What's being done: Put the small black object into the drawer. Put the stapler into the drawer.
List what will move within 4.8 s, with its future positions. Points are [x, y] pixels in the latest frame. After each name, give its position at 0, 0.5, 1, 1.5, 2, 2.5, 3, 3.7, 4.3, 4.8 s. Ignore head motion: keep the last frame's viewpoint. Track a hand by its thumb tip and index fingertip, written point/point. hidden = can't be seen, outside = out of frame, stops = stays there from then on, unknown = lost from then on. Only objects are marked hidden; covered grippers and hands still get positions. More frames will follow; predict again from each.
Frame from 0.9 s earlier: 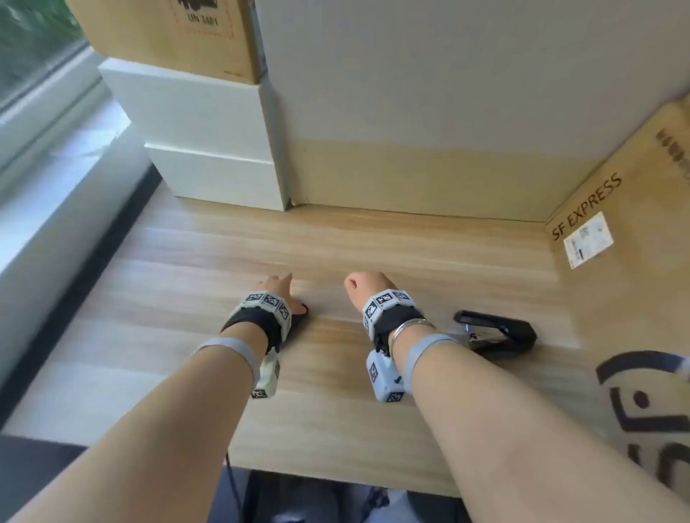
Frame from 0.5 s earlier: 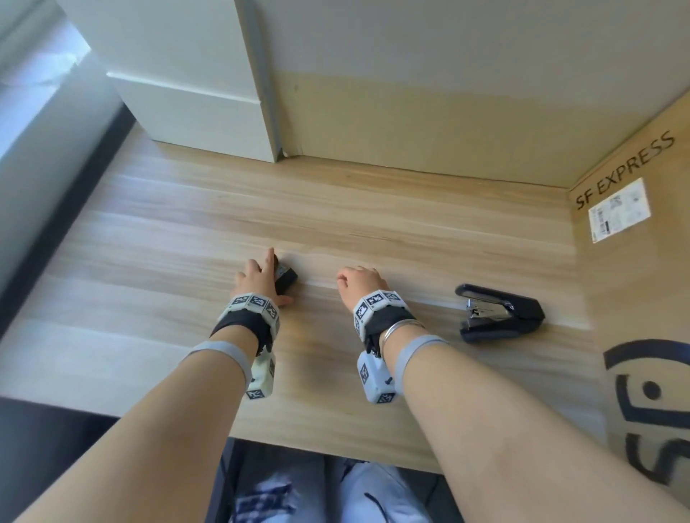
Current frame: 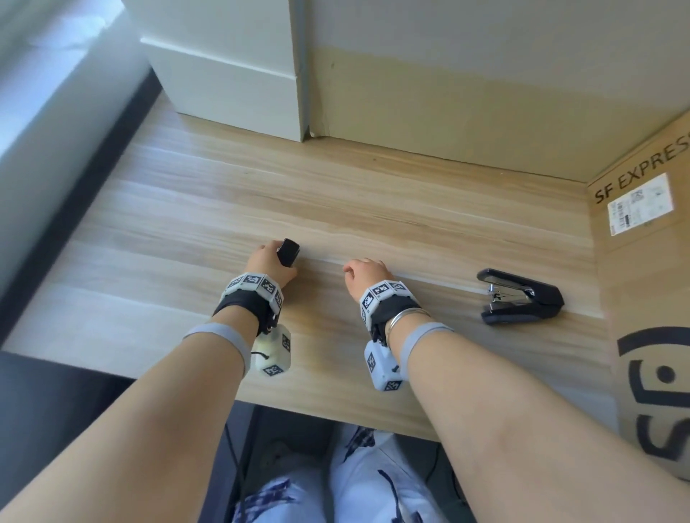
small black stapler-like object: [287, 254] [142, 333] [78, 439] [130, 436] [153, 421] [123, 452] stops
large black stapler: [521, 298] [521, 298] [521, 298] [521, 298] [521, 298] [521, 298] [521, 298] [514, 295] [455, 273] [381, 274]
left hand: [292, 270]/[282, 247] [166, 334]/[163, 315] [98, 444]/[100, 416] [134, 446]/[132, 436] [151, 432]/[148, 420] [127, 416]/[130, 404] [182, 338]/[181, 333] [358, 278]/[357, 275] [405, 289]/[399, 276] [403, 292]/[386, 264]
right hand: [352, 267]/[345, 267] [269, 310]/[264, 287] [243, 326]/[244, 293] [243, 325]/[245, 293] [241, 327]/[244, 294] [239, 328]/[242, 295] [306, 323]/[305, 292] [496, 333]/[499, 265] [444, 278]/[459, 250] [370, 256]/[383, 260]

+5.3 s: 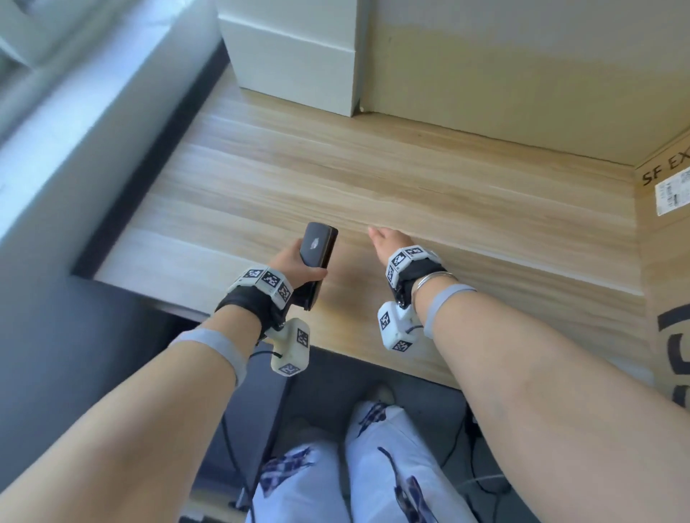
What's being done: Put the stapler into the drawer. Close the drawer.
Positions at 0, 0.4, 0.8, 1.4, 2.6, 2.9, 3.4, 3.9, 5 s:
large black stapler: [315, 261] [187, 338] [187, 383] [226, 378] [217, 384] [217, 384] [217, 384] [217, 384] hidden
grey drawer with wooden front: [246, 426] [246, 426] [246, 426] [246, 426] [246, 426] [224, 405] [225, 395] [232, 365] [242, 338]
left hand: [327, 273]/[313, 248] [220, 345]/[216, 322] [210, 393]/[207, 372] [240, 399]/[231, 372] [172, 431]/[163, 428] [166, 497]/[165, 493] [181, 469]/[180, 461] [207, 413]/[200, 416] [238, 330]/[223, 332]
right hand: [371, 227]/[373, 237] [316, 267]/[322, 244] [316, 272]/[325, 246] [317, 273]/[325, 247] stops

